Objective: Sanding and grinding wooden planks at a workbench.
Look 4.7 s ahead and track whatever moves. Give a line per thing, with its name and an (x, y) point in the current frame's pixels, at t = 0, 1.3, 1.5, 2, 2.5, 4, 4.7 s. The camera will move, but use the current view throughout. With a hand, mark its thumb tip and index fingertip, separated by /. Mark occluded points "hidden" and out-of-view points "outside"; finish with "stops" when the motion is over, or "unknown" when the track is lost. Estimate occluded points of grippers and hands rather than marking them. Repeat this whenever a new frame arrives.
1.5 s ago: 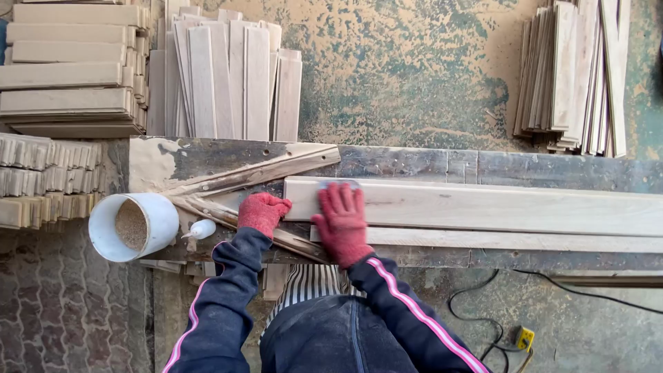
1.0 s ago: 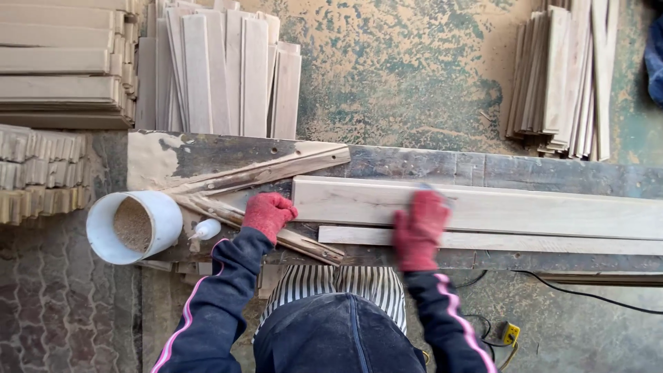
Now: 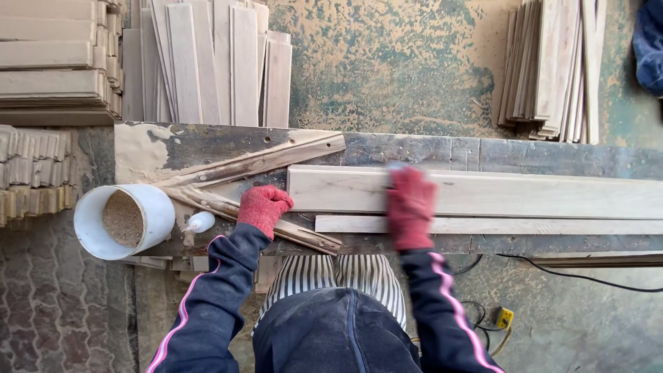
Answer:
wide pale wooden plank with dark streaks: (487, 194) (476, 194) (464, 196) (440, 197) (435, 206) stops
small gray-blue sandpaper piece: (404, 172) (444, 195) (446, 192) (351, 184) (283, 183) (290, 171) (275, 182)
left hand: (290, 207)/(290, 199) (274, 202)/(272, 199) (273, 200)/(269, 197) (270, 200)/(275, 201) (271, 203)/(271, 202) (268, 198)/(270, 199) (263, 197)/(270, 199)
right hand: (391, 184)/(391, 165) (428, 220)/(426, 200) (434, 224)/(430, 201) (355, 217)/(342, 197) (291, 223)/(278, 198) (292, 216)/(284, 183) (270, 230)/(266, 198)

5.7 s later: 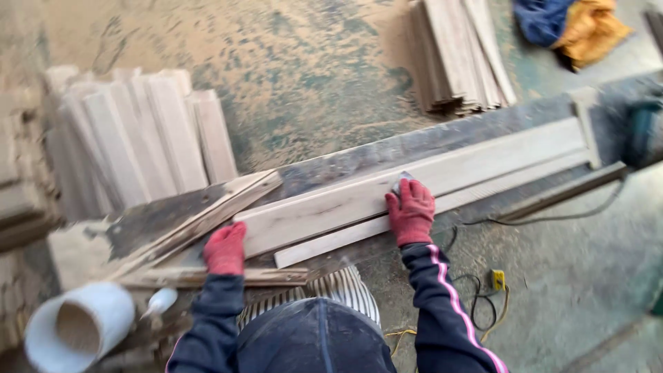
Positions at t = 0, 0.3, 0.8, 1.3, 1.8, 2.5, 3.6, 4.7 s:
wide pale wooden plank with dark streaks: (416, 183) (402, 195) (432, 188) (432, 193) (423, 193) (431, 203) (430, 198) (418, 207)
small gray-blue sandpaper piece: (404, 184) (429, 199) (369, 197) (405, 195) (219, 286) (299, 248) (389, 224) (431, 211)
left hand: (242, 224)/(234, 227) (239, 213)/(224, 228) (208, 222)/(239, 201) (179, 237)/(236, 207) (159, 245)/(228, 208) (187, 243)/(228, 211) (191, 256)/(236, 220) (186, 260)/(233, 220)
right hand: (386, 195)/(401, 181) (412, 206)/(425, 195) (343, 222)/(362, 184) (388, 210)/(406, 183) outside/(206, 292) (288, 277)/(293, 240) (377, 236)/(383, 213) (419, 219)/(430, 201)

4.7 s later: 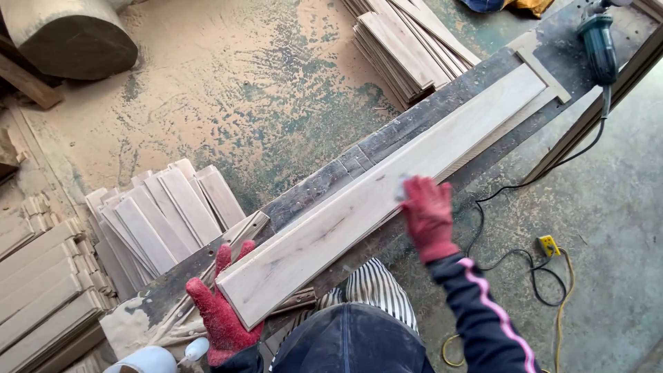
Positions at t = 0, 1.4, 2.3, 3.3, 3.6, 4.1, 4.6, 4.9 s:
wide pale wooden plank with dark streaks: (392, 189) (389, 181) (384, 180) (399, 176) (400, 175) (387, 179) (400, 166) (398, 171)
small gray-blue sandpaper piece: (409, 189) (269, 245) (424, 182) (461, 147) (512, 112) (438, 138) (375, 178) (461, 113)
left hand: (186, 291)/(227, 250) (186, 289)/(232, 247) (334, 257)/(300, 241) (340, 246)/(314, 226) (336, 244)/(315, 225) (332, 241)/(310, 228) (335, 243)/(304, 224) (333, 240)/(302, 228)
right hand: (402, 200)/(403, 179) (260, 287)/(257, 245) (431, 231)/(423, 179) (451, 202)/(431, 168) (498, 122)/(497, 106) (437, 169)/(420, 139) (400, 227)/(354, 190) (451, 133)/(444, 110)

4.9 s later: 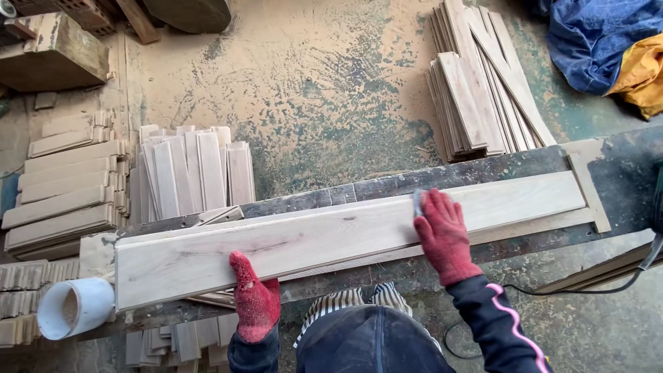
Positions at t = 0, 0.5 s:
wide pale wooden plank with dark streaks: (357, 231) (340, 236)
small gray-blue sandpaper piece: (427, 203) (391, 213)
left hand: (268, 273)/(234, 254) (236, 269)/(232, 253)
right hand: (407, 219)/(413, 192) (375, 234)/(382, 205)

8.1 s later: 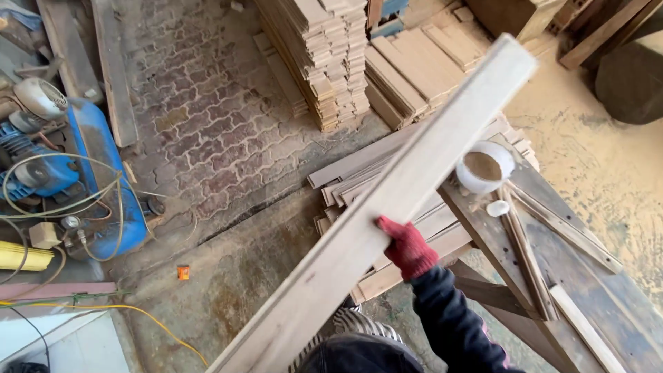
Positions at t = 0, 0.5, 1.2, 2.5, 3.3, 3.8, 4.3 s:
wide pale wooden plank with dark streaks: (368, 223) (307, 192) (425, 140) (435, 168) (435, 168) (435, 168) hidden
right hand: (380, 222)/(381, 211) (362, 157)/(358, 169) (390, 198)/(389, 202) (393, 216)/(402, 235) (351, 239)/(357, 246) (358, 318)/(358, 319) outside

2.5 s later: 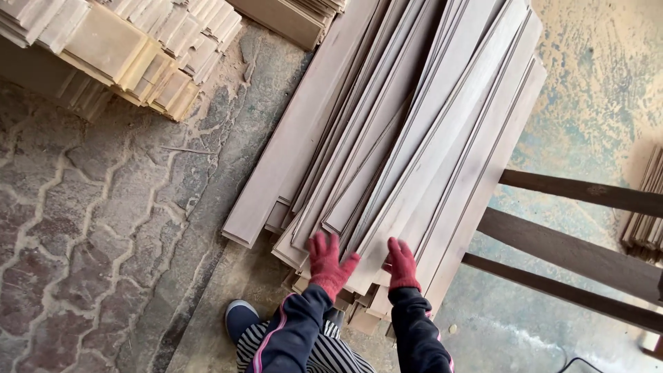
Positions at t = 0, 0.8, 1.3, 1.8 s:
right hand: (388, 236)/(402, 240) (359, 312)/(364, 302) outside outside

